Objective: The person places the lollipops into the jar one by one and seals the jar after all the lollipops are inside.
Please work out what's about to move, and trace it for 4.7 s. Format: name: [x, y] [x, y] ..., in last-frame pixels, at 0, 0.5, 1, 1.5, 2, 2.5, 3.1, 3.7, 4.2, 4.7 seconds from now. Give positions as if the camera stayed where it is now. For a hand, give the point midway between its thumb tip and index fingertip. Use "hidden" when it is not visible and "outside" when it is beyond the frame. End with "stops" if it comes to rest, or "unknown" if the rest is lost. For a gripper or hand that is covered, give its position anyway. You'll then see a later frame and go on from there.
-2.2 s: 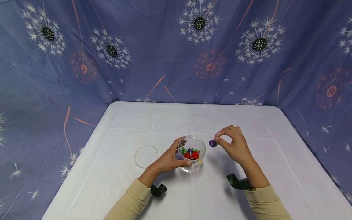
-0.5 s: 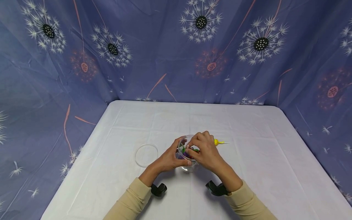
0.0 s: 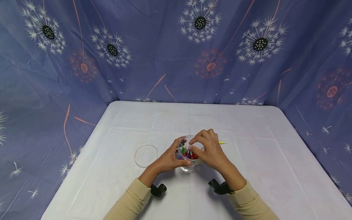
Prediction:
yellow lollipop: [221, 143] [221, 143] [221, 143] [216, 142] [217, 142] [216, 143] [215, 144] [215, 139] [206, 138] [197, 142]
right hand: [193, 147] [209, 139] [225, 137] [229, 141] [229, 143] [229, 144] [225, 140] [220, 133] [212, 132] [202, 136]

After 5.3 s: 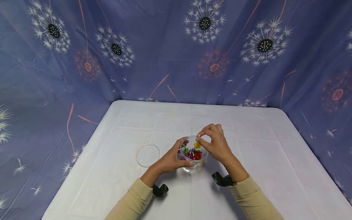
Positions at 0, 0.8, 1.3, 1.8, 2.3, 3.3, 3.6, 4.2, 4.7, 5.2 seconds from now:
right hand: [200, 139] [202, 139] [206, 144] [205, 151] [202, 151] stops

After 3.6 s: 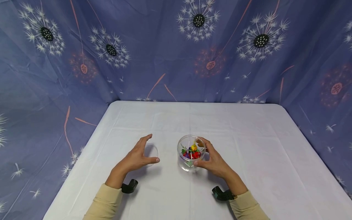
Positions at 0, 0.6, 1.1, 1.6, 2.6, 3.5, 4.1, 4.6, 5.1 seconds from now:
clear round plastic jar lid: [149, 153] [149, 153] [147, 155] [148, 155] [158, 149] [165, 148] [166, 147] [171, 142] [182, 140]
left hand: [159, 147] [149, 154] [148, 156] [148, 157] [158, 150] [166, 149] [169, 144] [177, 141] [186, 139]

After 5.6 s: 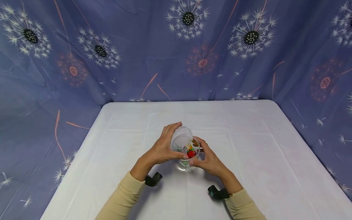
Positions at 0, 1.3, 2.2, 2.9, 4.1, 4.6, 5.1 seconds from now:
clear round plastic jar lid: [181, 139] [185, 146] stops
left hand: [188, 140] [184, 148] [185, 147] [184, 146] [185, 147] [184, 146] [183, 145]

